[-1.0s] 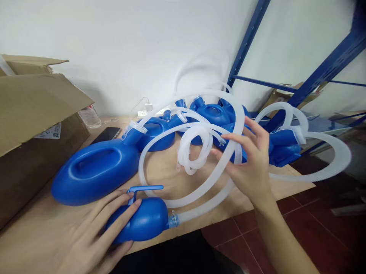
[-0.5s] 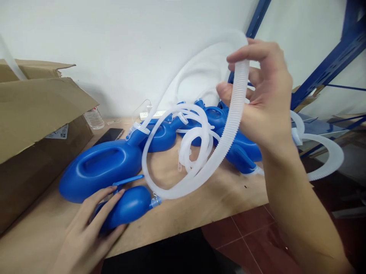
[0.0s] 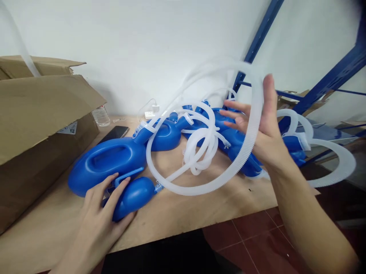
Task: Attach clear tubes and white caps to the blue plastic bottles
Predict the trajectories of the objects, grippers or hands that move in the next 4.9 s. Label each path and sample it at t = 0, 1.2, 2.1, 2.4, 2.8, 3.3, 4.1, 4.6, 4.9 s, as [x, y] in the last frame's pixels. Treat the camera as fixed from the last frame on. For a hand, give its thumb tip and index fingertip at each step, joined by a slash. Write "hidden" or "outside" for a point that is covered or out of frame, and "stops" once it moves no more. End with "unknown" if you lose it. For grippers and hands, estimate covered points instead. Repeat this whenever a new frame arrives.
small blue cup with handle: [132, 196] [113, 191] [122, 188] [125, 186] [133, 175] [135, 161] [117, 180] [106, 192] [108, 184]
long clear corrugated tube: [256, 110] [268, 135] [236, 157] [239, 160] [240, 148] [232, 138] [238, 191] [234, 207] [224, 206]
coiled clear tube: [200, 150] [200, 150] [195, 146] [194, 151] [196, 143] [195, 143] [198, 144] [198, 149] [194, 143]
left hand: [130, 199]/[129, 177] [110, 194]/[109, 173] [115, 194]/[121, 172] [118, 189]/[125, 170] [128, 179]/[133, 160] [132, 167]/[136, 139] [115, 189]/[115, 157] [107, 202]/[106, 165] [106, 197]/[106, 157]
right hand: [229, 117]/[260, 73] [203, 197]/[202, 140] [196, 135]/[198, 125] [198, 139]/[198, 130] [205, 134]/[203, 128] [204, 138]/[205, 122] [207, 167]/[216, 137] [194, 178]/[221, 154] unknown

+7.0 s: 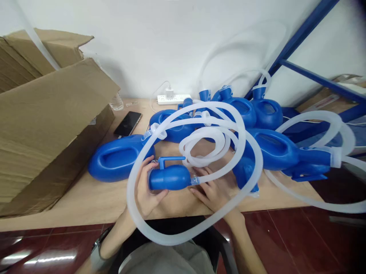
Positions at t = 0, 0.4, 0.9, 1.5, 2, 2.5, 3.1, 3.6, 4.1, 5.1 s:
small blue cup with handle: [169, 177] [169, 177] [171, 176] [170, 177] [175, 181] [176, 182] [187, 197] [181, 205] [192, 208] [188, 179]
long clear corrugated tube: [169, 240] [167, 236] [169, 233] [166, 237] [163, 245] [165, 253] [170, 262] [259, 184] [301, 130] [200, 262]
left hand: [168, 182]/[158, 164] [166, 182]/[157, 159] [171, 181]/[153, 158] [170, 185]/[153, 158] [176, 194]/[157, 154] [183, 194]/[162, 154] [181, 215]/[176, 185] [144, 197]/[166, 197] unknown
right hand: [192, 187]/[188, 171] [198, 178]/[195, 163] [200, 177]/[196, 166] [200, 177]/[197, 164] [202, 178]/[196, 164] [203, 181]/[200, 168] [220, 210]/[196, 167] [213, 207]/[196, 179] [221, 209]/[206, 195] [208, 174]/[202, 154]

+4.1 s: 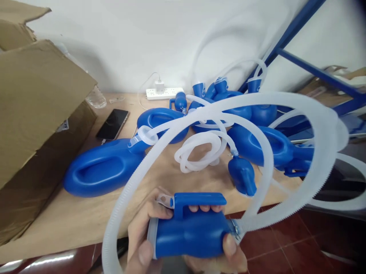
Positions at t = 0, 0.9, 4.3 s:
small blue cup with handle: [192, 233] [186, 199] [185, 199]
long clear corrugated tube: [323, 141] outside outside
right hand: [226, 236]/[206, 213] [210, 196]/[201, 165] [160, 242]/[163, 202]

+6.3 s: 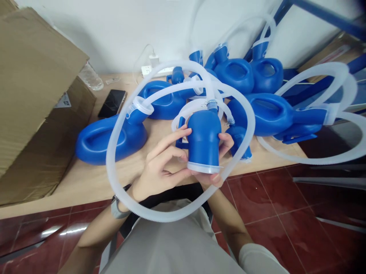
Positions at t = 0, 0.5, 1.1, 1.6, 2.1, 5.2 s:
large blue plastic bottle: [109, 139] [109, 139] [118, 137] [126, 130] [117, 135] [117, 135]
small blue cup with handle: [204, 140] [260, 105] [192, 131] [151, 133] [154, 140] [154, 140]
long clear corrugated tube: [163, 217] [173, 217] [173, 193] [180, 187] [187, 184] [187, 184]
left hand: [197, 169]/[188, 161] [129, 188]/[132, 158] [114, 127]/[111, 114] [113, 121]/[117, 111] [85, 169]/[76, 157] unknown
right hand: [155, 159]/[171, 126] [243, 171]/[235, 103] [204, 152]/[183, 137] [173, 155]/[159, 144] [176, 154]/[165, 143] [280, 171]/[270, 164]

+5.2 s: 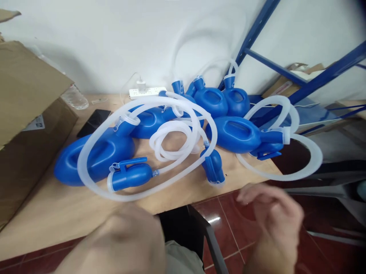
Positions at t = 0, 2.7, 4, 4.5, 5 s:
large blue plastic bottle: [237, 134] [125, 195] [106, 198] [104, 203] [104, 206]
long clear corrugated tube: [313, 161] outside outside outside outside
small blue cup with handle: [271, 143] [247, 215] [219, 215] stops
white cap with strap: hidden [212, 169] [156, 163] [154, 166] [154, 167]
right hand: [251, 192]/[243, 185] [196, 176]/[189, 157] [144, 180]/[147, 159] [145, 177]/[145, 167] [144, 176]/[145, 168]

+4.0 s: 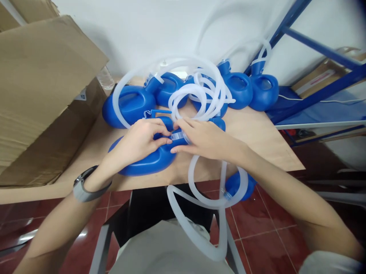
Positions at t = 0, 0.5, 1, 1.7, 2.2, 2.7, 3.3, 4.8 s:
large blue plastic bottle: [143, 158] [144, 159] [147, 160] [146, 165] [146, 167] [125, 161] [104, 154] [101, 153]
long clear corrugated tube: [200, 240] [199, 237] [200, 236] [196, 237] [199, 240] [205, 233] [199, 236] [189, 211]
small blue cup with handle: [240, 186] [240, 186] [240, 186] [240, 186] [240, 186] [240, 186] [240, 186] [210, 195]
white cap with strap: [183, 136] [182, 139] [182, 139] [184, 142] [188, 151] [200, 135] [202, 123] [166, 131]
left hand: [172, 138]/[170, 139] [169, 141]/[163, 145] [172, 141]/[166, 147] [166, 167]/[158, 138] [162, 172]/[159, 141] unknown
right hand: [172, 150]/[174, 133] [173, 148]/[172, 140] [172, 147]/[172, 141] [178, 156]/[170, 137] [184, 165]/[167, 144] [193, 149]/[181, 125] [192, 141]/[190, 116] [209, 227]/[199, 194]

